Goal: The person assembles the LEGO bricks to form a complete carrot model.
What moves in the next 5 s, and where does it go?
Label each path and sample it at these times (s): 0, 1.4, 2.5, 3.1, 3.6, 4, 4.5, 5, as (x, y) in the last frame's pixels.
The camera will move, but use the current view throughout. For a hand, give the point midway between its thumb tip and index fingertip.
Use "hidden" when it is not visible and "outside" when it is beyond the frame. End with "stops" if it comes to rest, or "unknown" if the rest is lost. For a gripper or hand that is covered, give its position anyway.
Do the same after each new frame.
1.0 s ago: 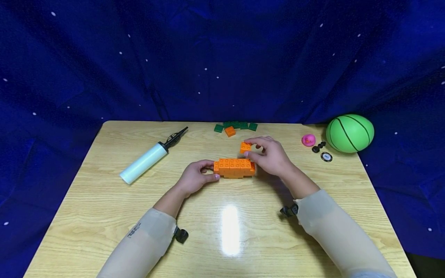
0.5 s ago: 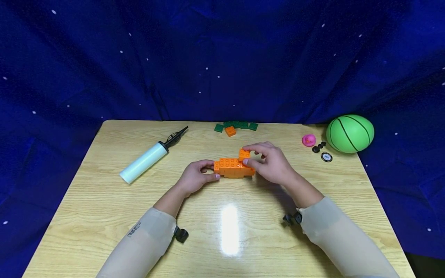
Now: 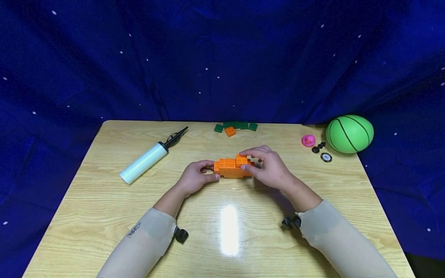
right hand: (243, 159) (241, 161) (241, 161) (241, 161) (243, 157) (243, 142) (237, 136) (236, 133)

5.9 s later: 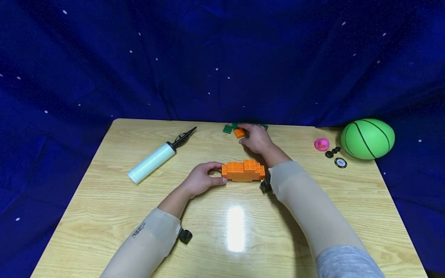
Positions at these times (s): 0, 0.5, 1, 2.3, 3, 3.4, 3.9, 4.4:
small orange LEGO brick: (240, 133) (240, 140) (242, 141) (241, 147) (240, 158) (240, 162) stops
right hand: (240, 133) (241, 139) (244, 139) (244, 147) (243, 157) (243, 161) stops

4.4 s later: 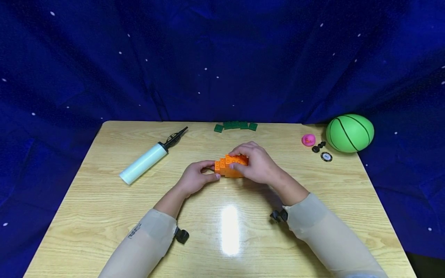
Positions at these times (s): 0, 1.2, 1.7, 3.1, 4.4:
right hand: (232, 160) (233, 159) (245, 148) (255, 131) (253, 126)

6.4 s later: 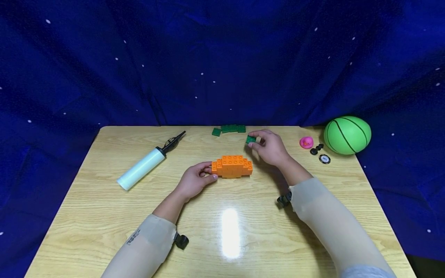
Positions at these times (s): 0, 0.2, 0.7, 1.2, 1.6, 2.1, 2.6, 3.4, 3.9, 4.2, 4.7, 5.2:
green square LEGO piece: (251, 140) (250, 142) (249, 146) (248, 152) (245, 156) stops
right hand: (250, 139) (250, 141) (249, 145) (247, 150) (245, 155) (242, 158) (242, 159) (242, 159) (242, 159) (242, 157) (246, 149) (246, 142)

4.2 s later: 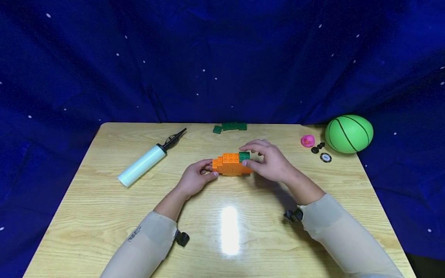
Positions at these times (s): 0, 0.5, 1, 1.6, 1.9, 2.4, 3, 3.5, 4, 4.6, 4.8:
green square LEGO piece: (243, 127) (243, 127) (243, 127) (243, 127) (243, 127) (243, 127) (243, 127) (243, 126) (244, 131) (245, 138) (245, 139)
right hand: (243, 155) (247, 147) (247, 140) (248, 136) (248, 136) (247, 133) (246, 131) (245, 128) (246, 132) (248, 139) (248, 138)

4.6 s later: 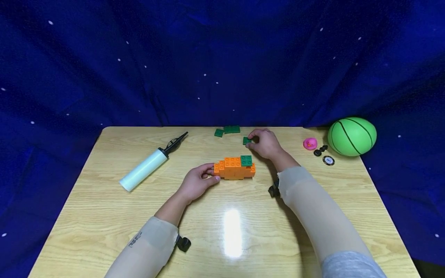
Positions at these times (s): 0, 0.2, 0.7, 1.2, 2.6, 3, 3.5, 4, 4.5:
green square LEGO piece: (247, 141) (247, 142) (247, 144) (248, 144) (237, 148) (235, 154) (235, 159) stops
right hand: (249, 141) (250, 141) (248, 143) (249, 142) (238, 147) (236, 154) (236, 159) stops

